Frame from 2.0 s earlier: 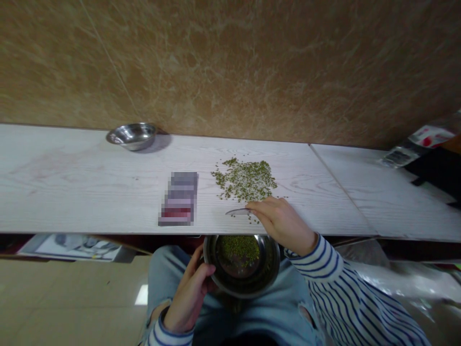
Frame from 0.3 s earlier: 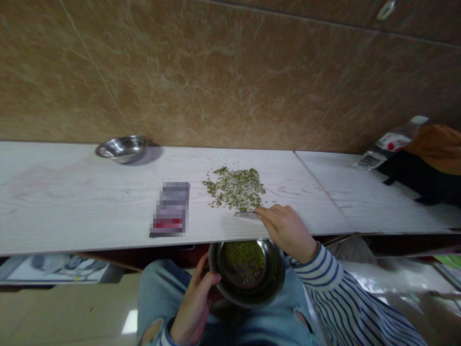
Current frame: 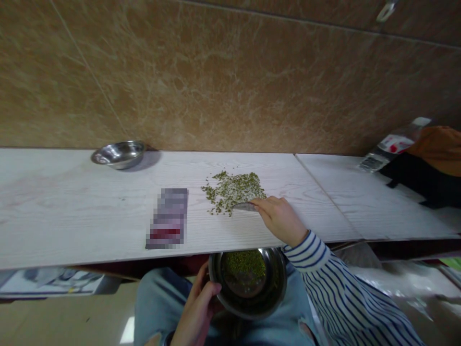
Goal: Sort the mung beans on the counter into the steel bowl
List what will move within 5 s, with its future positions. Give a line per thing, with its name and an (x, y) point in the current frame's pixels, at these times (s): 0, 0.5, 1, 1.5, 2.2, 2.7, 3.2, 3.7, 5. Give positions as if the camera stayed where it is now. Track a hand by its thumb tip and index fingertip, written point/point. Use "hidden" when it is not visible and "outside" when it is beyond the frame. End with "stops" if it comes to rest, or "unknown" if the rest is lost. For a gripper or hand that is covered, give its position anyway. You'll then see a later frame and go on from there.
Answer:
small metal knife: (246, 206) (251, 198) (250, 205) (255, 216) (259, 224) (265, 223) (265, 227) (261, 229) (258, 229)
right hand: (258, 207)/(250, 203) (262, 201)/(256, 196) (265, 211)/(256, 207) (268, 221)/(258, 216) (274, 228)/(264, 222) (281, 230)/(271, 223) (283, 234)/(273, 227) (278, 235)/(267, 228) (275, 235)/(266, 230)

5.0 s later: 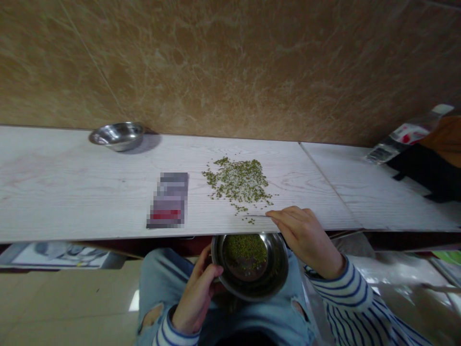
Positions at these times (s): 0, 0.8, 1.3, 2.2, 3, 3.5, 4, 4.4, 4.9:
small metal knife: (258, 214) (256, 209) (258, 213) (260, 218) (261, 214) (251, 214) (254, 209) (253, 211) (247, 220)
left hand: (222, 264)/(219, 243) (220, 264)/(218, 243) (220, 265)/(218, 243) (221, 264)/(219, 243) (222, 265)/(221, 244) (220, 263)/(217, 242) (219, 263)/(218, 242) (218, 264)/(217, 242) (212, 263)/(212, 243)
right hand: (276, 221)/(266, 215) (274, 214)/(264, 208) (274, 218)/(265, 212) (277, 223)/(267, 218) (277, 219)/(268, 214) (269, 219)/(259, 213) (270, 213)/(261, 206) (268, 215)/(259, 210) (261, 218)/(252, 218)

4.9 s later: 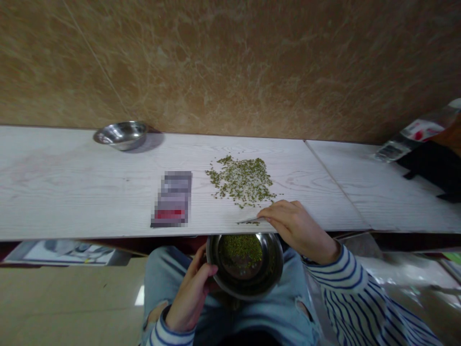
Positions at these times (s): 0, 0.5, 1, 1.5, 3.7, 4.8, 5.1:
steel bowl with mung beans: (244, 263) (253, 264) (252, 266) (252, 273) (247, 267) (250, 268) (251, 268)
small metal knife: (251, 220) (257, 219) (267, 235) (289, 218) (250, 174) (264, 149) (259, 156)
left hand: (215, 263)/(215, 242) (225, 264)/(222, 243) (222, 268)/(220, 245) (224, 279)/(216, 250) (218, 265)/(215, 244) unknown
right hand: (266, 218)/(257, 218) (274, 228)/(263, 220) (286, 245)/(274, 236) (307, 229)/(297, 219) (259, 176)/(254, 174) (273, 151)/(270, 150) (268, 158)/(265, 157)

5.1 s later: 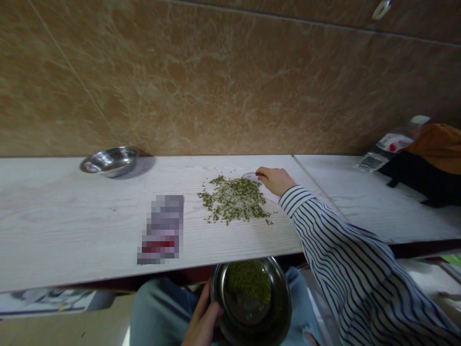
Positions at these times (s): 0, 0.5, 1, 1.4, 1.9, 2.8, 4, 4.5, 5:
steel bowl with mung beans: (251, 299) (254, 300) (253, 298) (255, 299) (258, 295) (262, 294) (259, 295) stops
small metal knife: (251, 174) (252, 190) (252, 208) (268, 196) (269, 210) (285, 231) (281, 237) (280, 233) (277, 232)
left hand: (216, 300)/(215, 278) (219, 306)/(218, 276) (223, 304)/(217, 274) (227, 310)/(220, 276) (230, 305)/(221, 272) (232, 301)/(225, 271) (230, 301)/(223, 271) stops
right hand: (259, 176)/(256, 175) (261, 191)/(256, 190) (264, 209)/(257, 207) (279, 201)/(274, 197) (285, 215)/(277, 209) (302, 241)/(292, 231) (298, 247)/(289, 236) (295, 245)/(286, 234) (293, 242)/(283, 232)

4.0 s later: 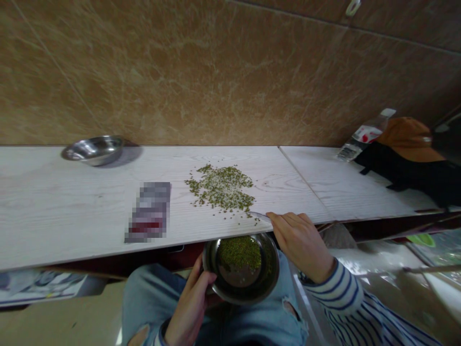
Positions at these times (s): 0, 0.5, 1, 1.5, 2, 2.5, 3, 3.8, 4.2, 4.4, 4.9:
steel bowl with mung beans: (241, 267) (239, 267) (238, 266) (237, 265) (237, 266) (236, 265) (236, 265) (236, 265) (236, 265) (238, 264) (249, 263)
small metal knife: (260, 215) (259, 212) (257, 212) (254, 211) (251, 213) (248, 212) (245, 215) (238, 216) (237, 222) (242, 225) (261, 215)
left hand: (213, 271)/(209, 250) (213, 271)/(208, 249) (212, 270)/(208, 249) (211, 270)/(206, 248) (211, 270)/(206, 248) (210, 270)/(205, 247) (209, 270)/(206, 248) (210, 269)/(206, 248) (210, 270)/(207, 248) (213, 269)/(208, 246) (223, 266)/(218, 244)
right hand: (274, 223)/(267, 215) (271, 221)/(265, 213) (270, 219)/(262, 211) (267, 217)/(260, 210) (268, 219)/(259, 214) (263, 217)/(254, 211) (262, 218)/(252, 214) (254, 219)/(245, 214) (255, 221)/(243, 220) (259, 222)/(248, 222) (275, 223)/(267, 215)

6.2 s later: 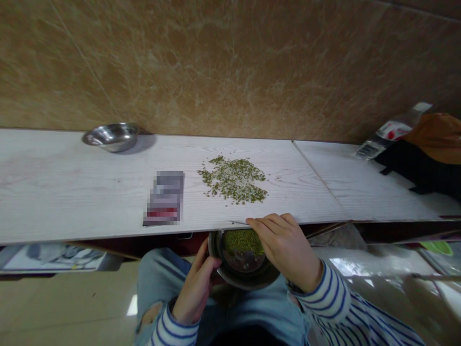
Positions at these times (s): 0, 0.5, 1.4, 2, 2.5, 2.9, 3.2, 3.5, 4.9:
small metal knife: (241, 223) (251, 205) (251, 190) (269, 200) (268, 199) (265, 211) (265, 208) (265, 212) (257, 206)
right hand: (258, 232)/(247, 222) (267, 210)/(258, 202) (265, 199)/(256, 192) (282, 206)/(274, 199) (283, 206)/(274, 199) (285, 220)/(273, 211) (283, 217)/(272, 209) (283, 220)/(271, 211) (273, 215)/(263, 206)

